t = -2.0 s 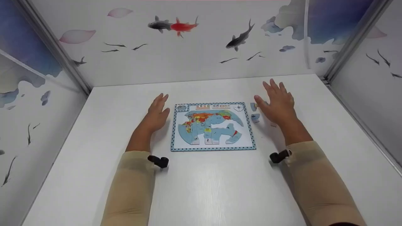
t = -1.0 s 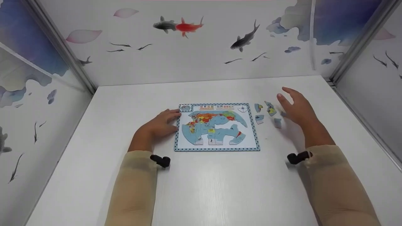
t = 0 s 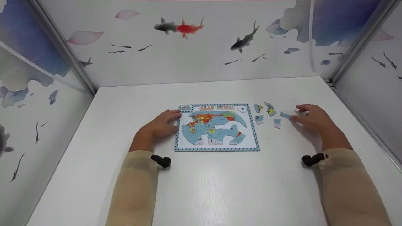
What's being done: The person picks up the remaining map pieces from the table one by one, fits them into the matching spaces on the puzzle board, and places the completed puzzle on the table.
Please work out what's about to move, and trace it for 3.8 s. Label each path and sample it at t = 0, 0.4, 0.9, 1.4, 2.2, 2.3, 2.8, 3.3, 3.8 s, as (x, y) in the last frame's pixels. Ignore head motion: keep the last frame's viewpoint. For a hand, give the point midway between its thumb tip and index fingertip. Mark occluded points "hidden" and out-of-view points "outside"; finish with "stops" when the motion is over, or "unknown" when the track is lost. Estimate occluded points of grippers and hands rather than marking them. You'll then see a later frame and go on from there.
long blue ocean puzzle piece: (288, 116) (289, 117) (289, 116) (289, 114) (278, 108) (275, 107) (264, 105) (252, 105) (242, 105)
right hand: (294, 113) (295, 118) (296, 119) (296, 117) (284, 110) (282, 110) (270, 107) (258, 107) (249, 106)

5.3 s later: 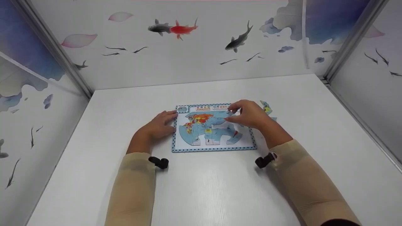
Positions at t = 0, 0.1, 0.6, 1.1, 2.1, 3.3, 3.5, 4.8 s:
long blue ocean puzzle piece: (222, 116) (222, 117) (219, 122) (218, 123) stops
right hand: (229, 116) (229, 117) (227, 122) (227, 125) stops

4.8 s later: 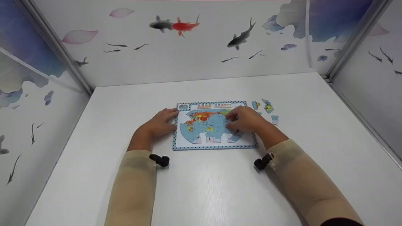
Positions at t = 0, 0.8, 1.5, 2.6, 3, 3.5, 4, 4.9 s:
right hand: (228, 124) (232, 119) (242, 112) (265, 105) (269, 105) (271, 109) stops

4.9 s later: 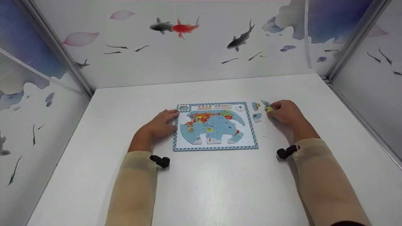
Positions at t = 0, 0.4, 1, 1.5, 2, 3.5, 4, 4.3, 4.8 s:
blue and yellow-green pointed puzzle piece: (268, 107) (268, 107) (264, 105) (258, 103) (252, 106) (240, 118) (238, 121) stops
right hand: (272, 110) (272, 111) (269, 109) (262, 108) (257, 110) (246, 123) (243, 126) stops

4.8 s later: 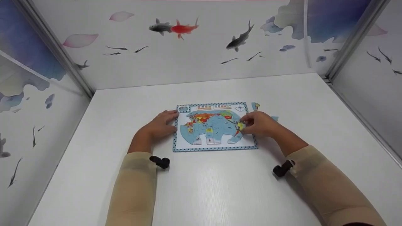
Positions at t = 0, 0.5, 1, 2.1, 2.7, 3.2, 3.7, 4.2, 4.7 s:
right hand: (243, 128) (243, 129) (242, 128) (246, 123) (257, 115) (268, 111) (274, 115) (276, 120) (276, 122)

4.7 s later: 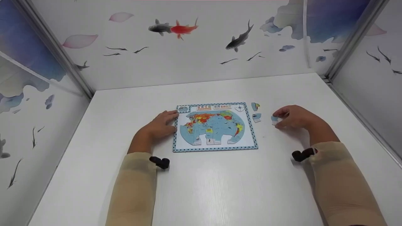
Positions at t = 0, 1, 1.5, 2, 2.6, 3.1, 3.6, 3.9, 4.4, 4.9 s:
small blue and white rectangular puzzle piece: (274, 121) (274, 119) (270, 112) (262, 108) (254, 109) (239, 116) (217, 119) (207, 121) (206, 124) (204, 132)
right hand: (276, 122) (277, 121) (272, 114) (265, 110) (256, 112) (242, 118) (221, 121) (211, 123) (208, 127) (207, 134)

